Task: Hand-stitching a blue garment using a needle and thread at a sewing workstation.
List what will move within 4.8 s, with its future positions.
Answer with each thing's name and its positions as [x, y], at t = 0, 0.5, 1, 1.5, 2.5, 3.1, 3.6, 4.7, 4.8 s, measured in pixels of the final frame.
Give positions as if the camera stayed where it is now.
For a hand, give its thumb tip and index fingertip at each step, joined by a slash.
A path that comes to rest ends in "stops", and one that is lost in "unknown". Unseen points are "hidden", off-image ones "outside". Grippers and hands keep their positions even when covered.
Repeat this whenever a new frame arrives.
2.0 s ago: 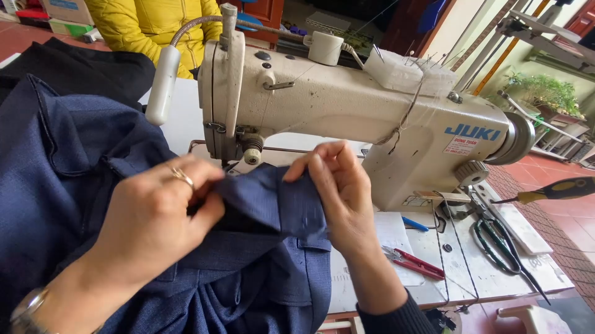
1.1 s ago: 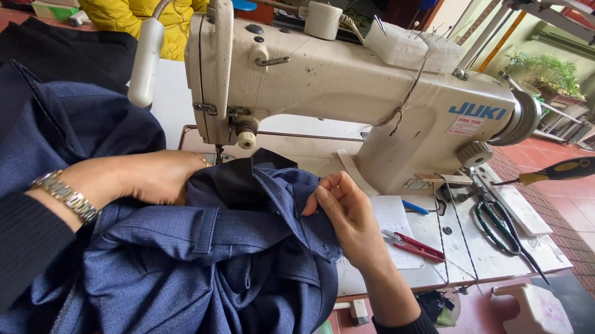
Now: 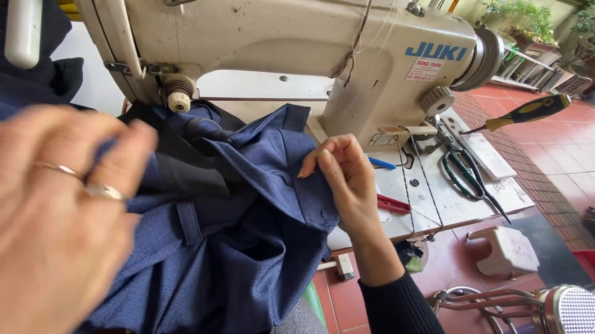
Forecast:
blue trousers: [195, 204] [174, 180] [161, 171] [161, 184] [173, 175] [154, 170] [154, 177] stops
sewing needle with dark thread: hidden hidden hidden hidden [508, 220] [500, 216] hidden [346, 191] [368, 188]
left hand: [135, 208]/[141, 126] [267, 243]/[289, 212] [245, 208]/[239, 188] [292, 237]/[292, 218] [323, 192]/[322, 179] [282, 180]/[298, 158] [280, 181]/[298, 155] [281, 186]/[301, 158] [280, 185]/[301, 159]
right hand: [323, 152]/[322, 157] [360, 225]/[361, 224] [309, 168]/[304, 172] [341, 158]/[336, 161] [496, 220]/[497, 223] [498, 211]/[501, 217] [561, 243]/[562, 231] [352, 190]/[355, 198] [373, 185]/[376, 195]

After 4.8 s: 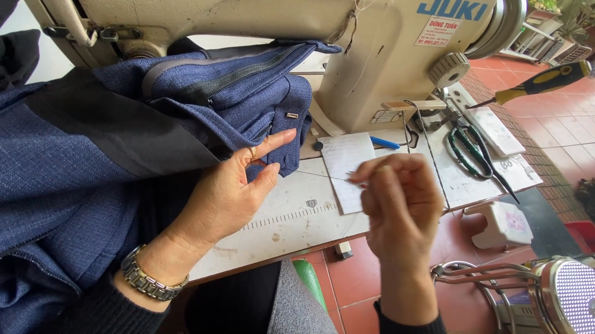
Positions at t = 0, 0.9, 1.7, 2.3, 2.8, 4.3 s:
sewing needle with dark thread: [374, 172] [465, 207] [296, 169] [289, 174] [287, 174] [295, 179]
left hand: [272, 170]/[295, 140] [276, 170]/[292, 144] [272, 174]/[292, 138] [275, 174]/[294, 135] [275, 176]/[296, 137] [281, 178]/[299, 136]
right hand: [380, 168]/[383, 179] [471, 205]/[452, 177] [309, 178]/[309, 181] [307, 181]/[295, 179] [307, 180]/[293, 181] [305, 176]/[296, 180]

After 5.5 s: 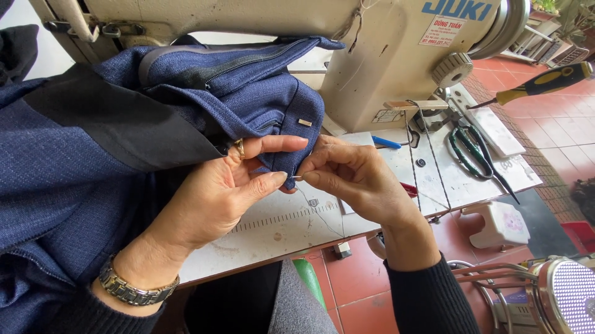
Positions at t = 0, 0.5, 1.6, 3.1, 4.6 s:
blue trousers: [125, 162] [124, 163] [118, 169] [105, 169] [115, 166]
sewing needle with dark thread: [297, 177] [297, 177] [296, 178] [512, 140] [505, 168]
left hand: [286, 176]/[305, 143] [286, 176]/[306, 148] [288, 180]/[307, 150] [283, 177]/[300, 138] [277, 171]/[294, 136]
right hand: [305, 174]/[300, 178] [305, 175]/[308, 180] [300, 179]/[312, 191] [526, 129]/[530, 148] [513, 170]/[515, 171]

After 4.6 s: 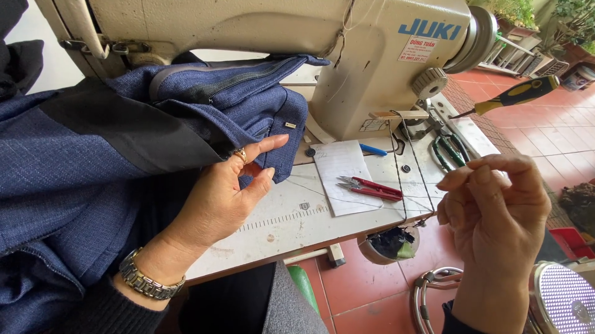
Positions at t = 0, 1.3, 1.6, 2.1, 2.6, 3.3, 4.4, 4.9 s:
sewing needle with dark thread: [472, 169] hidden [327, 195] [314, 186] [451, 207] [347, 165] [324, 181] [260, 227]
left hand: [270, 174]/[286, 142] [268, 173]/[285, 138] [269, 172]/[285, 139] [270, 174]/[286, 139] [266, 170]/[282, 138] [272, 175]/[292, 158] [278, 177]/[295, 163] [278, 175]/[292, 157]
right hand: [479, 170]/[481, 171] [570, 201]/[576, 214] [332, 196]/[328, 182] [318, 192]/[320, 192] [448, 204]/[456, 225] [362, 164]/[348, 186] [322, 188]/[325, 194] [267, 229]/[267, 229]

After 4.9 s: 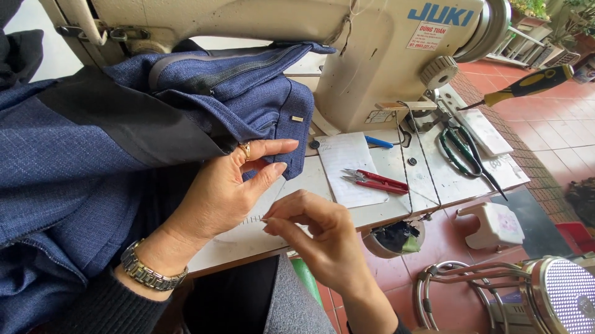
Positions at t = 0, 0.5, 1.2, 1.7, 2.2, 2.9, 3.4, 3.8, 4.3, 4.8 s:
blue trousers: [121, 162] [124, 162] [129, 161] [132, 160] stops
sewing needle with dark thread: [263, 221] [338, 182] [293, 172] [291, 173] [288, 176] [289, 177] [290, 179] stops
left hand: [281, 168]/[296, 149] [280, 170]/[297, 151] [279, 168]/[298, 148] [280, 169]/[299, 146] [277, 171]/[304, 151] [279, 175]/[303, 151] [281, 177]/[304, 150] stops
right hand: [270, 223]/[271, 223] [342, 189]/[344, 191] [305, 181]/[297, 176] [306, 182]/[294, 177] [299, 180]/[294, 184] [296, 180]/[297, 181] [298, 183]/[298, 184] stops

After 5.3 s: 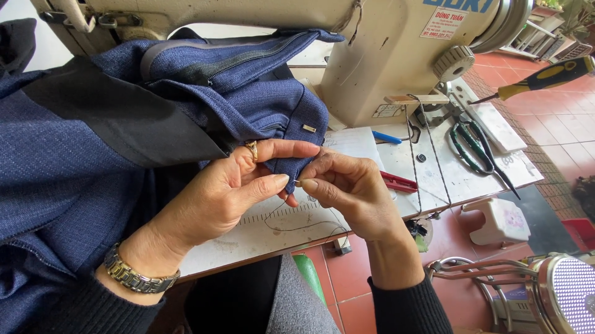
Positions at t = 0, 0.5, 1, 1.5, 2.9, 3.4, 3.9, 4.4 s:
left hand: [288, 181]/[314, 152] [288, 181]/[315, 154] [290, 181]/[316, 155] [289, 181]/[317, 158] [290, 180]/[317, 156] [290, 175]/[314, 153] [287, 185]/[314, 140] [288, 182]/[306, 135]
right hand: [306, 184]/[306, 186] [306, 186]/[305, 185] [303, 184]/[306, 187] [305, 188]/[306, 189] [303, 184]/[307, 188] [313, 181]/[323, 191] [312, 200]/[306, 188] [297, 180]/[296, 187]

